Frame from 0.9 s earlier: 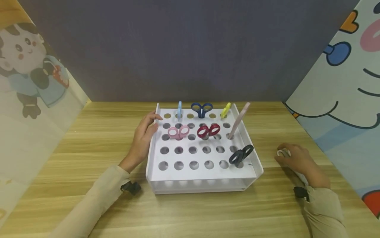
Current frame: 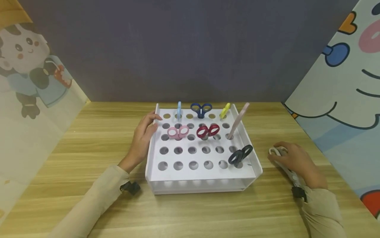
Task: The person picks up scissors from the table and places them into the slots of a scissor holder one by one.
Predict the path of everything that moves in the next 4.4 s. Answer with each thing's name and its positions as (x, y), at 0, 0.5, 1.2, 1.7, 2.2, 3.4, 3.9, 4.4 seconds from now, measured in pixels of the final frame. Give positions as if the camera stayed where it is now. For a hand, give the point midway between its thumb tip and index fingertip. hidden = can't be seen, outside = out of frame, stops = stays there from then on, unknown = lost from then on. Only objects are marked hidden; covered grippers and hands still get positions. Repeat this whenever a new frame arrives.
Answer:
white-handled scissors: (287, 169) (286, 163) (287, 152) (281, 148) (283, 139) (303, 128) (284, 129) (254, 131)
right hand: (274, 151) (276, 144) (284, 136) (283, 133) (289, 129) (318, 120) unknown

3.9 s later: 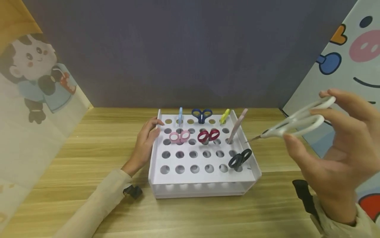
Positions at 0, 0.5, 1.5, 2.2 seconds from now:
white-handled scissors: (270, 132) (245, 133) (185, 147) (179, 156)

